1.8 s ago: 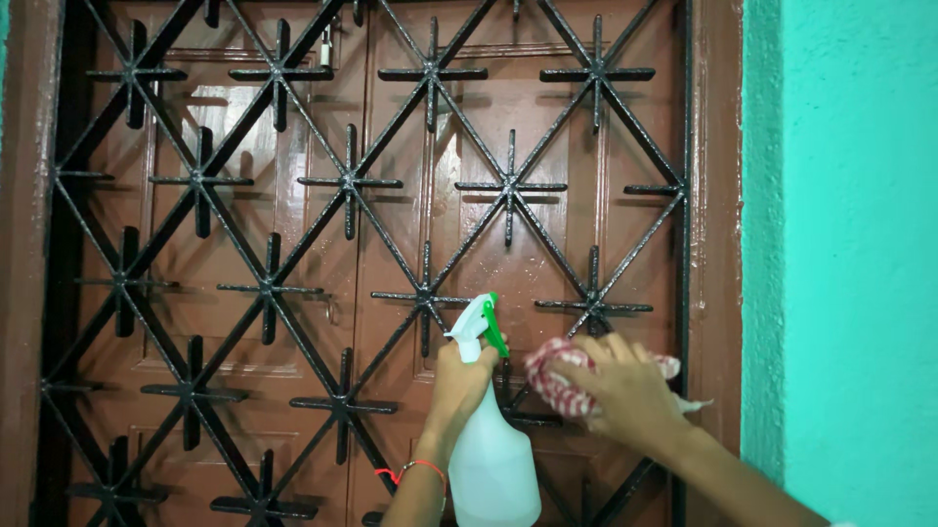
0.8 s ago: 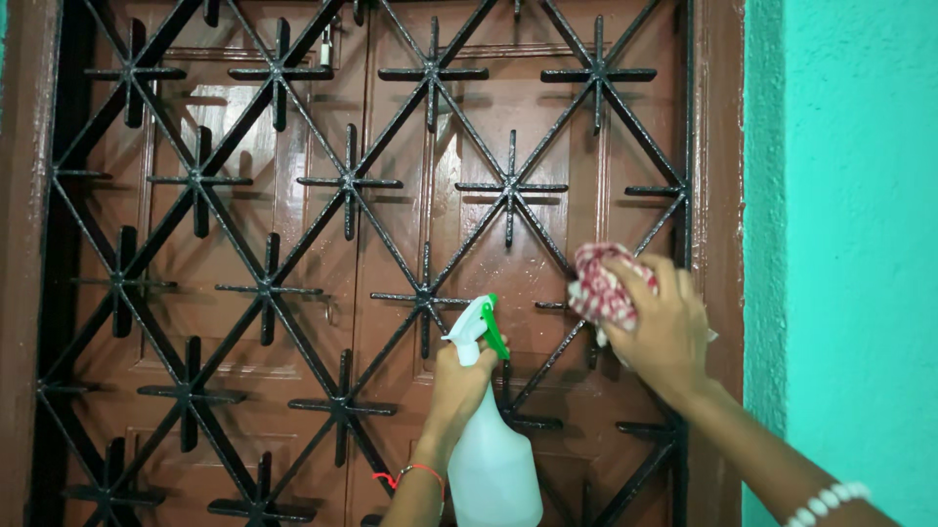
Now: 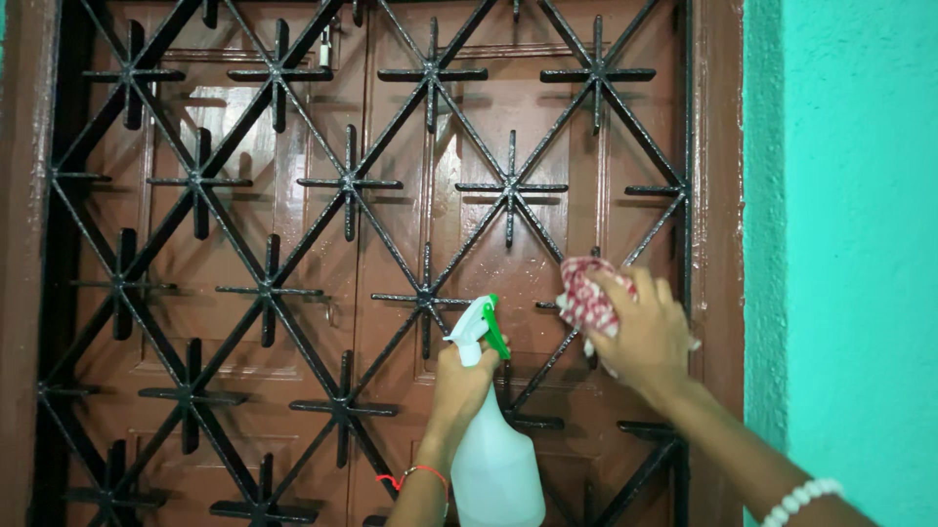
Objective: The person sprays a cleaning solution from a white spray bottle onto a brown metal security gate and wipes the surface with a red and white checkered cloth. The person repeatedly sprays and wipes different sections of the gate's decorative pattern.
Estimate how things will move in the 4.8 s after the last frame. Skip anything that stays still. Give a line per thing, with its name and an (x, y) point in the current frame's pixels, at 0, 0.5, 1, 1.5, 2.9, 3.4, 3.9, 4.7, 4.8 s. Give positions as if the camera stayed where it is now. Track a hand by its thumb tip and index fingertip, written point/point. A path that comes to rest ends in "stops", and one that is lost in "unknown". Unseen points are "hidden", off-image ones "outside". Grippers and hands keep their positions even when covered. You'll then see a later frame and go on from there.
red and white checkered cloth: (601, 300) (607, 303) (580, 381) (584, 350) (579, 377) (595, 320) (611, 287) (595, 305) (579, 345)
right hand: (592, 335)/(593, 277) (603, 340)/(601, 286) (596, 414)/(553, 357) (585, 386)/(567, 327) (595, 407)/(552, 353) (589, 352)/(581, 294) (604, 322)/(604, 266) (585, 338)/(588, 278) (585, 390)/(559, 324)

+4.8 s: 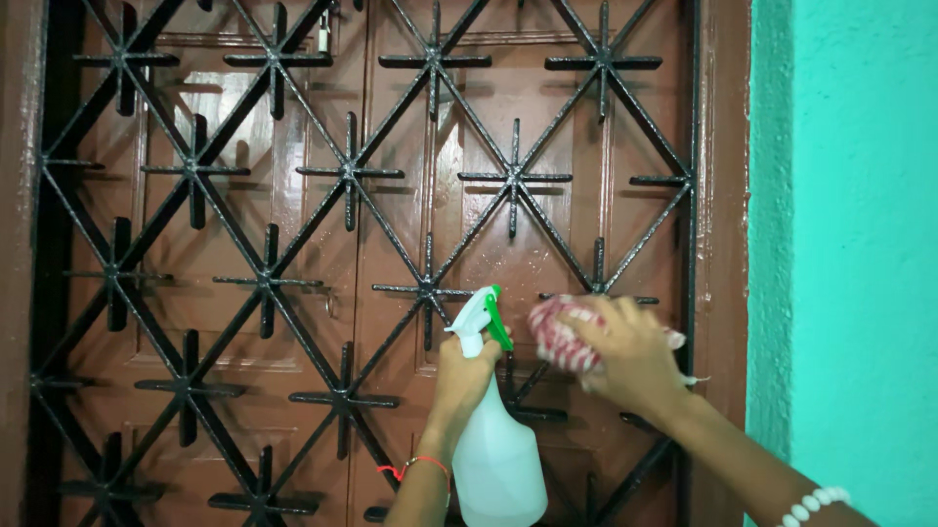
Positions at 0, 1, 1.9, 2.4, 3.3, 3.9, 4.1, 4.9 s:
red and white checkered cloth: (580, 335) (600, 300) (594, 316) (615, 277) (591, 348) (600, 311) (593, 371) (593, 323)
right hand: (586, 380)/(561, 314) (602, 334)/(591, 275) (591, 355)/(580, 295) (600, 306)/(608, 253) (602, 390)/(571, 333) (597, 348)/(585, 288) (620, 398)/(564, 352) (608, 353)/(581, 305)

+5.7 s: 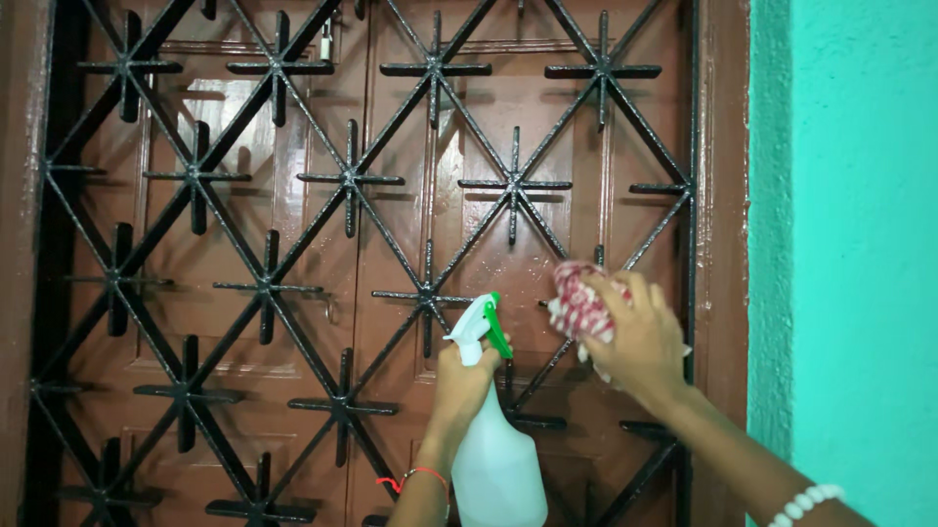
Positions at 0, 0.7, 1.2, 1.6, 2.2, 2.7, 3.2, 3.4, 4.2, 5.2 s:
red and white checkered cloth: (594, 306) (589, 323) (601, 289) (575, 378) (580, 378) (589, 340) (606, 306) stops
right hand: (584, 337)/(586, 280) (587, 364)/(576, 302) (596, 320)/(601, 264) (598, 408)/(548, 353) (605, 410)/(553, 355) (587, 378)/(570, 315) (595, 333)/(594, 278) (599, 334)/(591, 278) (588, 318)/(589, 278) (591, 324)/(594, 276)

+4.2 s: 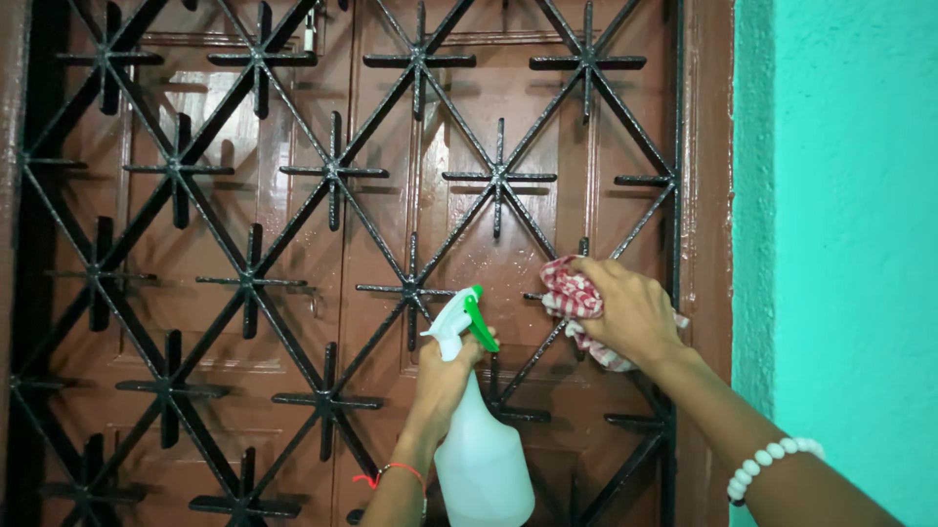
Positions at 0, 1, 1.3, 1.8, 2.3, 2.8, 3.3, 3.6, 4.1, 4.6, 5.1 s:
red and white checkered cloth: (589, 305) (590, 304) (589, 308) (590, 308) (592, 309) (595, 360) (601, 360) (602, 366) stops
right hand: (572, 309)/(574, 268) (575, 315)/(578, 266) (555, 302)/(577, 267) (570, 296)/(578, 268) (570, 312)/(579, 282) (590, 318)/(601, 304) (575, 342)/(597, 305) (595, 336)/(599, 303) (595, 338)/(594, 313) (584, 354)/(575, 332) (583, 363)/(566, 335)

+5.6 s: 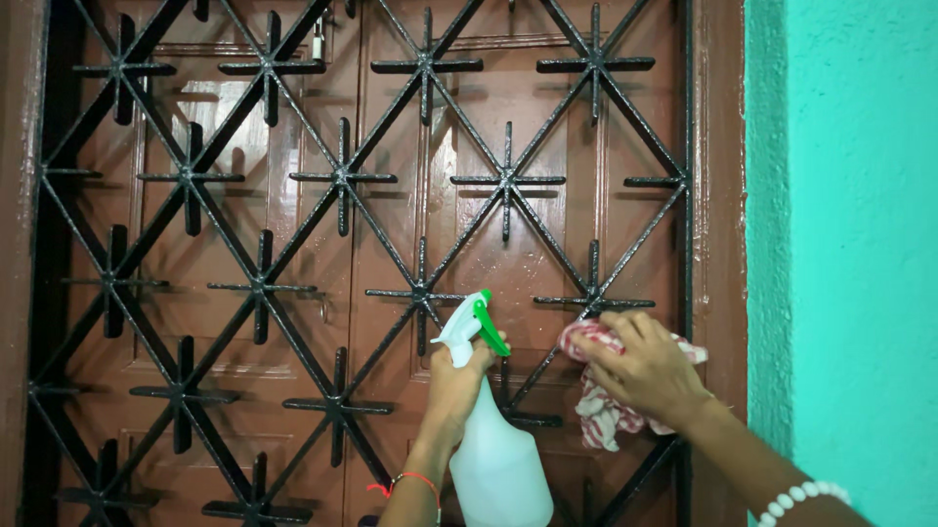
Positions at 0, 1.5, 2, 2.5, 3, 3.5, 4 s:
right hand: (592, 367)/(578, 336) (610, 342)/(607, 307) (605, 343)/(602, 314) (598, 367)/(586, 342) (599, 378)/(579, 351) (589, 350)/(573, 325) (595, 344)/(585, 315)

